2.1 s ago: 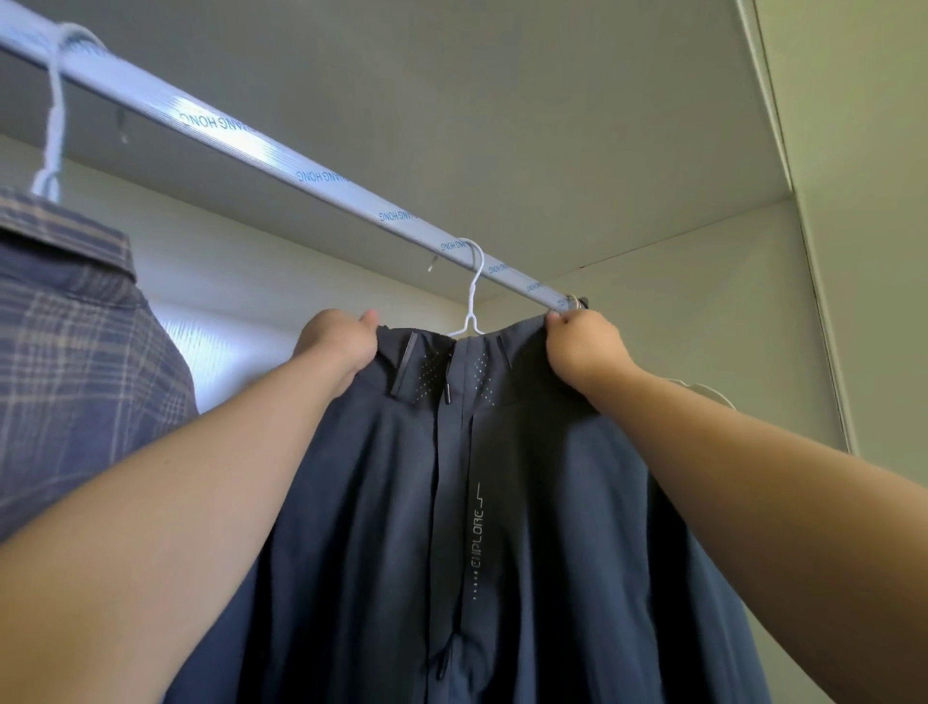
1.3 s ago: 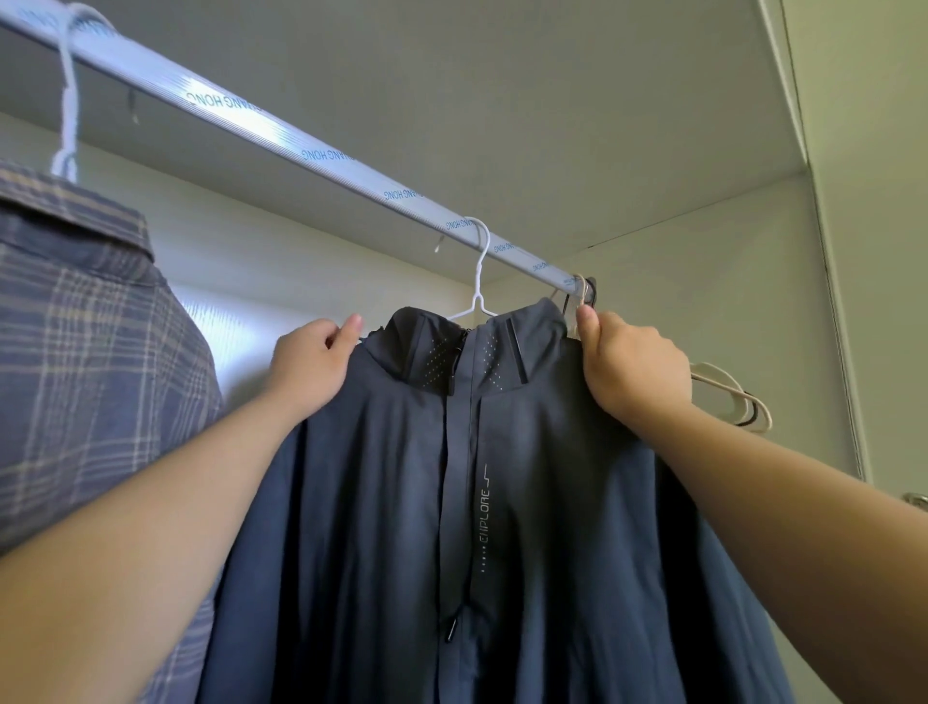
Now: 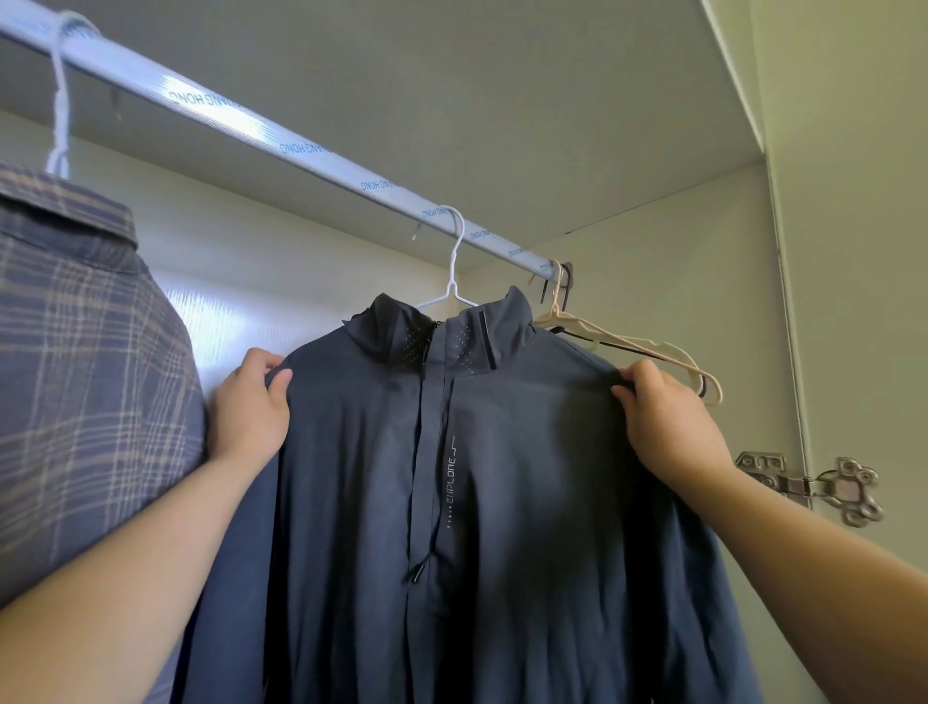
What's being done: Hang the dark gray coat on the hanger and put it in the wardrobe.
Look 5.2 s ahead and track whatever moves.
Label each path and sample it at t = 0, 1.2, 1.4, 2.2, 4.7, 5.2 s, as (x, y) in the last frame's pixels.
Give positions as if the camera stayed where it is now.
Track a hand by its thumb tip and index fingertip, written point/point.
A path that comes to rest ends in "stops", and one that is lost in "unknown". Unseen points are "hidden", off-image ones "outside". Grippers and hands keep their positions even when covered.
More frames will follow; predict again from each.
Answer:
dark gray coat: (457, 515) (452, 506) (455, 507) (451, 522) (506, 437) (507, 445)
white wire hanger: (451, 295) (452, 295) (454, 296) (455, 293) (410, 345) (413, 349)
left hand: (281, 374)/(279, 370) (273, 363)/(288, 372) (267, 377)/(281, 369) (267, 318)/(272, 378) unknown
right hand: (617, 386)/(627, 387) (590, 322)/(587, 342) (569, 336)/(585, 350) (596, 341)/(606, 349) (535, 320)/(526, 346) unknown

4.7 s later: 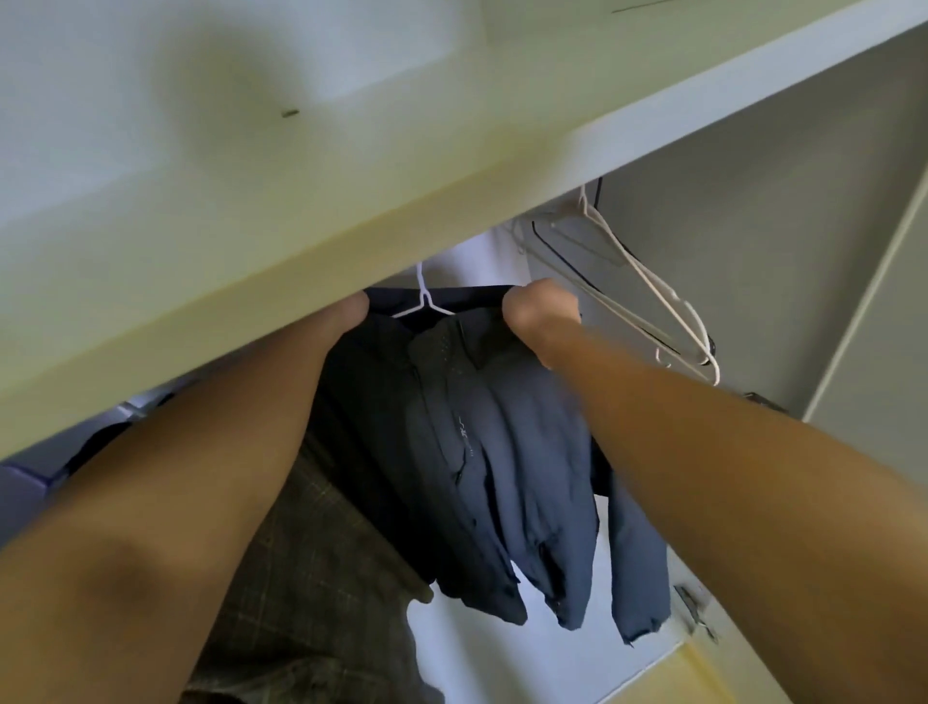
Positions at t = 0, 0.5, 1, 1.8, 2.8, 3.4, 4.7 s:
dark gray coat: (486, 443) (475, 453) (464, 463) (442, 597) (362, 545) stops
white wire hanger: (425, 303) (429, 303) (434, 303) (426, 310) (265, 374) stops
pale peach wire hanger: (624, 276) (624, 276) (624, 276) (624, 276) (624, 276) (611, 255) (548, 296)

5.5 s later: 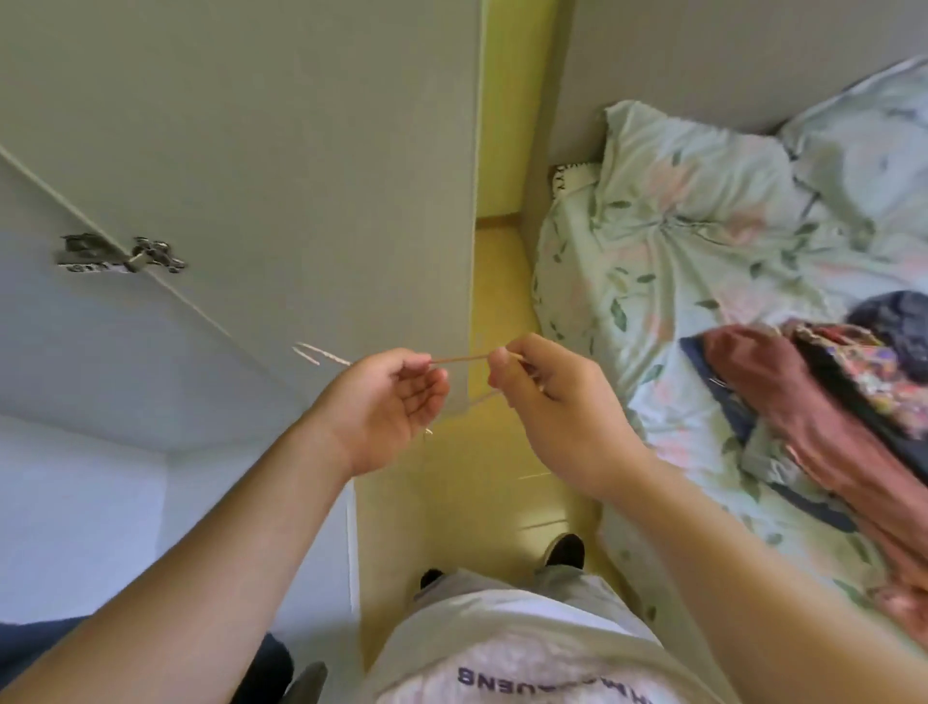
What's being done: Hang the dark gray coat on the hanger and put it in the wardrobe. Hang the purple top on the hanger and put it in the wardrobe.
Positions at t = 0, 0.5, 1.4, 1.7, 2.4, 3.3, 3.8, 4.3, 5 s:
pale peach wire hanger: (442, 370) (904, 471) outside outside outside outside outside hidden hidden
purple top: (895, 322) (895, 322) (895, 322) (895, 322) outside outside outside outside outside
left hand: (429, 363)/(431, 366) (811, 432)/(828, 455) outside outside (920, 370)/(917, 381) outside outside unknown
right hand: (495, 352)/(496, 387) outside outside outside outside outside outside unknown

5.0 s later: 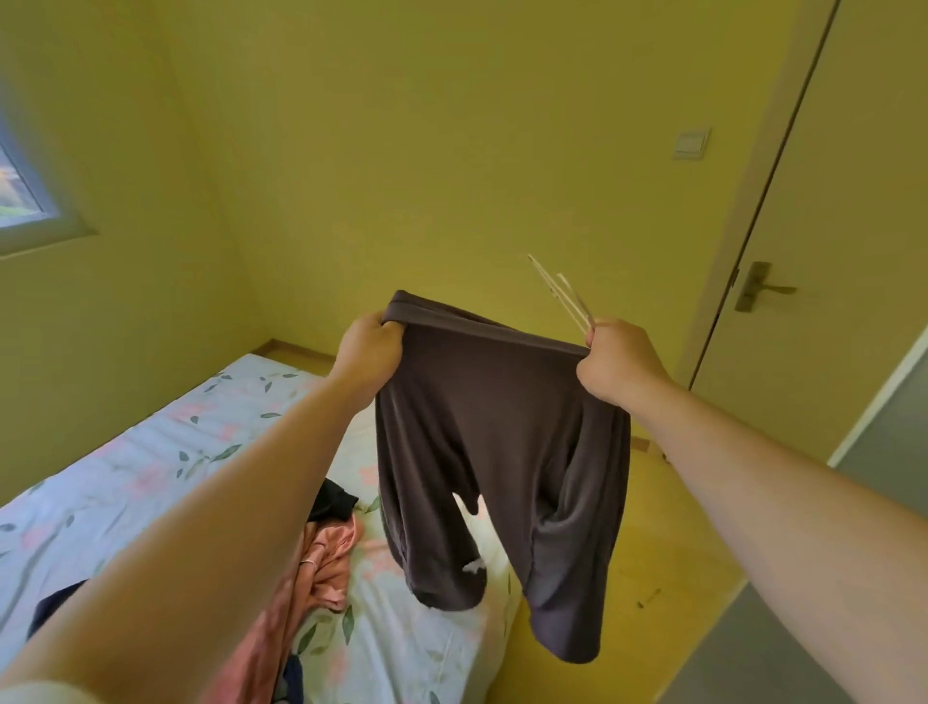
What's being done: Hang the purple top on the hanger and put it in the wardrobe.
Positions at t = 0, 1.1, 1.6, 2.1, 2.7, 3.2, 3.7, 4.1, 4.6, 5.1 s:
pale peach wire hanger: (597, 356) (634, 409) (563, 419) (562, 457) (580, 441) (524, 452) (518, 443) (481, 540) (486, 521) (507, 483)
purple top: (500, 443) (486, 492) (463, 546) (495, 552) (488, 561) (487, 558) (432, 595) (440, 539) (473, 557) (444, 529)
left hand: (387, 323)/(400, 339) (328, 425)/(332, 429) (378, 440)/(389, 433) (456, 443)/(469, 441) (510, 503)/(502, 497) (494, 462)/(480, 485) (439, 470)/(431, 479) (464, 461)/(471, 456) (369, 462)/(397, 436) (365, 429)/(361, 449)
right hand: (601, 362)/(591, 354) (608, 378)/(605, 367) (575, 424)/(566, 412) (537, 431)/(544, 404) (541, 385)/(558, 389) (520, 379)/(512, 425) (550, 369)/(526, 432) (511, 452)/(473, 431) (512, 460)/(537, 461) (508, 459)/(529, 446)

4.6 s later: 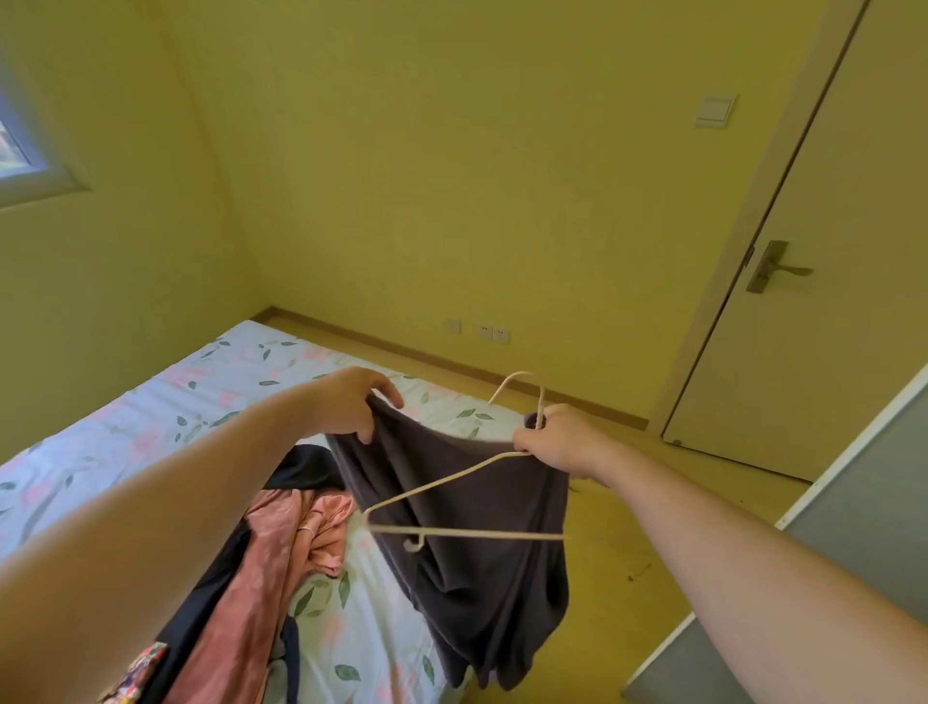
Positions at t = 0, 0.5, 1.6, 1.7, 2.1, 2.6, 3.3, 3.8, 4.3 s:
pale peach wire hanger: (486, 501) (509, 462) (512, 456) (513, 457) (508, 462) (499, 470) (448, 419) (424, 400) (405, 395)
purple top: (471, 537) (442, 506) (488, 521) (481, 514) (469, 526) (478, 529) (485, 483) (459, 473) (434, 467)
left hand: (366, 437)/(396, 411) (363, 403)/(358, 422) (463, 406)/(474, 397) (463, 381)/(457, 407) (488, 398)/(497, 419) (522, 417)/(486, 433) (463, 368)/(443, 379) (440, 348)/(420, 361) (415, 344)/(398, 363)
right hand: (514, 440)/(541, 441) (510, 439)/(533, 425) (543, 414)/(553, 415) (546, 415)/(558, 417) (539, 421)/(561, 420) (548, 396)/(550, 417) (612, 419)/(634, 454) (628, 441)/(627, 452) (595, 419)/(584, 432)

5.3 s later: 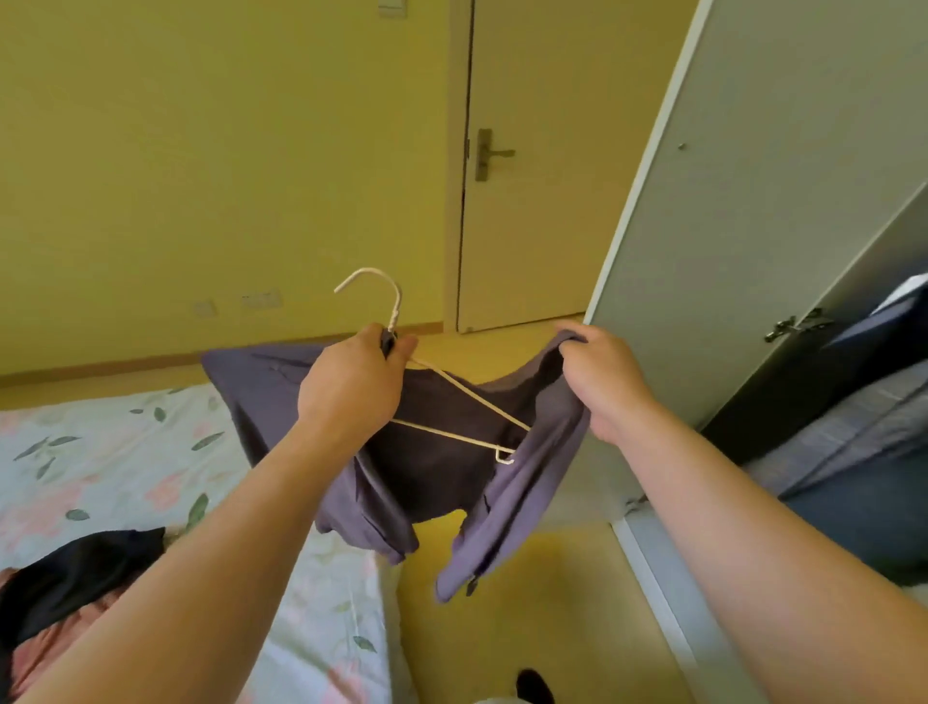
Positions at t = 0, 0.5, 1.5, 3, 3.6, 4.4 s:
pale peach wire hanger: (384, 399) (609, 473) outside outside outside outside
purple top: (413, 457) (556, 494) outside outside outside outside
left hand: (408, 329)/(385, 357) (658, 418)/(623, 435) outside outside outside outside
right hand: (571, 351)/(542, 342) (672, 482)/(657, 464) outside outside outside outside

